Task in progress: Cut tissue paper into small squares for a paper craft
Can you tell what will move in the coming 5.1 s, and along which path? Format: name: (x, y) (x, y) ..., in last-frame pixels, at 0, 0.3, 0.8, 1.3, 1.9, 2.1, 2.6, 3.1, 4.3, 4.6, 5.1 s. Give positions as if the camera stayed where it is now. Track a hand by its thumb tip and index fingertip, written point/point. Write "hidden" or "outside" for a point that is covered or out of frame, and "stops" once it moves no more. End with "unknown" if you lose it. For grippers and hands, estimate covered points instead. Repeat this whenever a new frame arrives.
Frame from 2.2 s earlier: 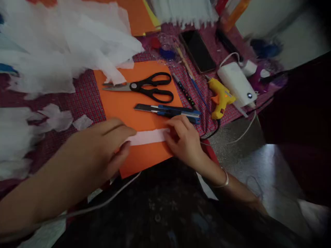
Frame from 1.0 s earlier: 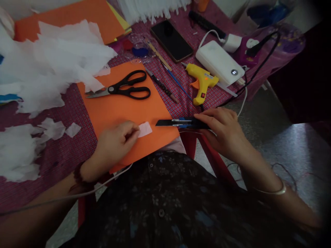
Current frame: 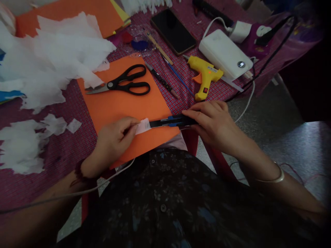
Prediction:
white tissue paper strip: (140, 127) (139, 129) (140, 129) (130, 131) (136, 130) (136, 130) (136, 130) (137, 130) (136, 132) (132, 134) (126, 132)
blue and black utility knife: (172, 121) (168, 122) (171, 132) (183, 134) (184, 129) (183, 130) (183, 130) (180, 125) (165, 125) stops
left hand: (135, 127)/(139, 126) (133, 128)/(146, 123) (134, 129)/(147, 122) (130, 116)/(137, 109) (143, 119)/(149, 107) (143, 119)/(149, 107) (144, 122)/(149, 107) (145, 122)/(149, 107) (143, 119)/(149, 107) (143, 121)/(148, 107) (143, 116)/(139, 121)
right hand: (192, 121)/(181, 113) (186, 120)/(176, 113) (185, 138)/(176, 127) (199, 139)/(191, 129) (198, 136)/(192, 125) (197, 136)/(190, 126) (197, 136)/(190, 125) (194, 132)/(187, 121) (179, 128)/(167, 119) stops

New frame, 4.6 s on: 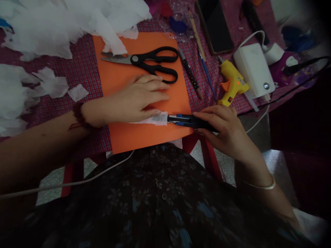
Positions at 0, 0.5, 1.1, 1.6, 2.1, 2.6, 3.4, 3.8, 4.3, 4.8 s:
white tissue paper strip: (146, 121) (139, 117) (139, 116) (137, 119) (141, 122) (138, 119) stops
blue and black utility knife: (185, 121) (185, 122) (177, 124) (175, 125) (175, 134) (179, 132) (178, 129) (175, 126) (166, 122) (165, 124)
left hand: (163, 110)/(169, 97) (162, 106)/(156, 109) (162, 108)/(156, 108) (168, 112)/(167, 101) (165, 112)/(175, 101) (165, 110)/(174, 99) (166, 110)/(175, 100) (166, 111)/(176, 100) (166, 109)/(174, 100) (164, 113)/(174, 96)
right hand: (199, 127)/(191, 114) (198, 129)/(190, 117) (187, 131)/(182, 120) (185, 134)/(178, 121) (186, 143)/(180, 129) (189, 140)/(183, 128) (189, 138)/(182, 125) (184, 133)/(177, 120) (176, 130)/(168, 117) (175, 134)/(166, 120)

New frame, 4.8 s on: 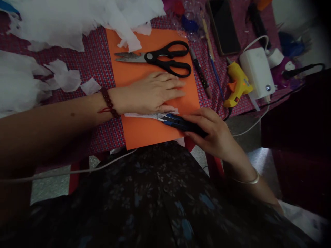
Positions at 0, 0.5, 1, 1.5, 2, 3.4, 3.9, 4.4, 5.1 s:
white tissue paper strip: (151, 115) (152, 117) (151, 113) (153, 114) (152, 113) hidden hidden (148, 106) (150, 110)
blue and black utility knife: (177, 122) (180, 130) (180, 128) (180, 126) (177, 123) (178, 123) (170, 118) (165, 117) (165, 118)
left hand: (176, 111)/(184, 95) (176, 111)/(184, 95) (160, 104)/(166, 92) (158, 108)/(168, 94) (150, 103)/(166, 92) unknown
right hand: (186, 131)/(179, 118) (189, 139)/(186, 127) (190, 138)/(187, 125) (189, 134)/(184, 120) (187, 130)/(180, 116) (189, 132)/(183, 119) (180, 127)/(174, 113) (175, 126)/(169, 113) (176, 127)/(169, 115)

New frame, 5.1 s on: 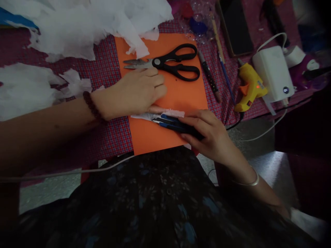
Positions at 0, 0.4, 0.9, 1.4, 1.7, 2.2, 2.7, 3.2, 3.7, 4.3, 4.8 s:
white tissue paper strip: (157, 114) (160, 115) (158, 114) (159, 112) (161, 112) (156, 110) (155, 109) (155, 109) (151, 109) stops
blue and black utility knife: (172, 123) (175, 130) (178, 129) (177, 130) (181, 130) (186, 126) (182, 125) (173, 121) stops
left hand: (163, 111)/(156, 95) (161, 103)/(156, 98) (162, 100)/(152, 98) (139, 105)/(141, 103) (139, 109)/(139, 107) (147, 103)/(143, 103) (147, 101)/(143, 102) (150, 101)/(142, 103) (137, 103)/(139, 106) (140, 97)/(142, 101) (129, 110)/(122, 108)
right hand: (183, 133)/(176, 121) (186, 139)/(180, 127) (189, 140)/(184, 127) (190, 140)/(185, 127) (193, 141)/(188, 127) (198, 136)/(194, 124) (192, 133)/(187, 121) (184, 130)/(176, 117) stops

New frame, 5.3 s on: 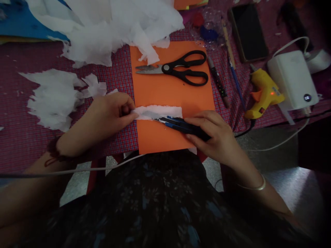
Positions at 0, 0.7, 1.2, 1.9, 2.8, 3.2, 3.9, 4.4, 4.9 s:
white tissue paper strip: (157, 112) (157, 113) (154, 113) (154, 112) (154, 116) (171, 117) (155, 107) (101, 82) (107, 78)
blue and black utility knife: (179, 125) (175, 124) (164, 126) (185, 135) (196, 140) (214, 146) hidden (259, 123) (226, 68)
left hand: (135, 114)/(132, 114) (133, 113)/(129, 117) (135, 116)/(137, 114) (161, 99)/(160, 102) (179, 111)/(179, 114) (202, 102)/(207, 96) (145, 105)/(138, 102) (103, 47)/(90, 45) (102, 58)/(92, 62)
right hand: (189, 133)/(183, 122) (188, 132)/(182, 122) (183, 133)/(175, 120) (185, 133)/(179, 123) (191, 131)/(186, 121) (202, 133)/(198, 123) (199, 134)/(195, 123) (223, 115)/(222, 103) (219, 79)/(220, 65)

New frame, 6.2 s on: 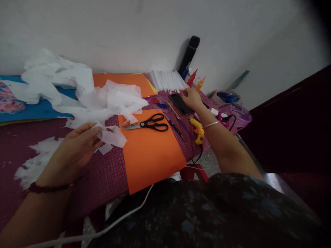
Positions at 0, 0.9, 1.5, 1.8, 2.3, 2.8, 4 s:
white tissue paper strip: (112, 136) (104, 136) (103, 133) (100, 139) (97, 140) (98, 139) (108, 150)
black-handled scissors: (146, 124) (148, 122) (145, 148) (133, 149) (124, 147) (123, 145) (154, 150)
left hand: (102, 129)/(99, 128) (97, 125)/(92, 126) (96, 123)/(94, 125) (94, 126)/(94, 128) (91, 126)/(91, 128) (90, 121)/(92, 123) (95, 148)/(107, 137)
right hand: (183, 97)/(182, 94) (157, 125)/(153, 119) (148, 162)/(143, 150) (139, 164)/(134, 152) (125, 162)/(124, 147) (123, 161)/(122, 145) (160, 161)/(153, 146)

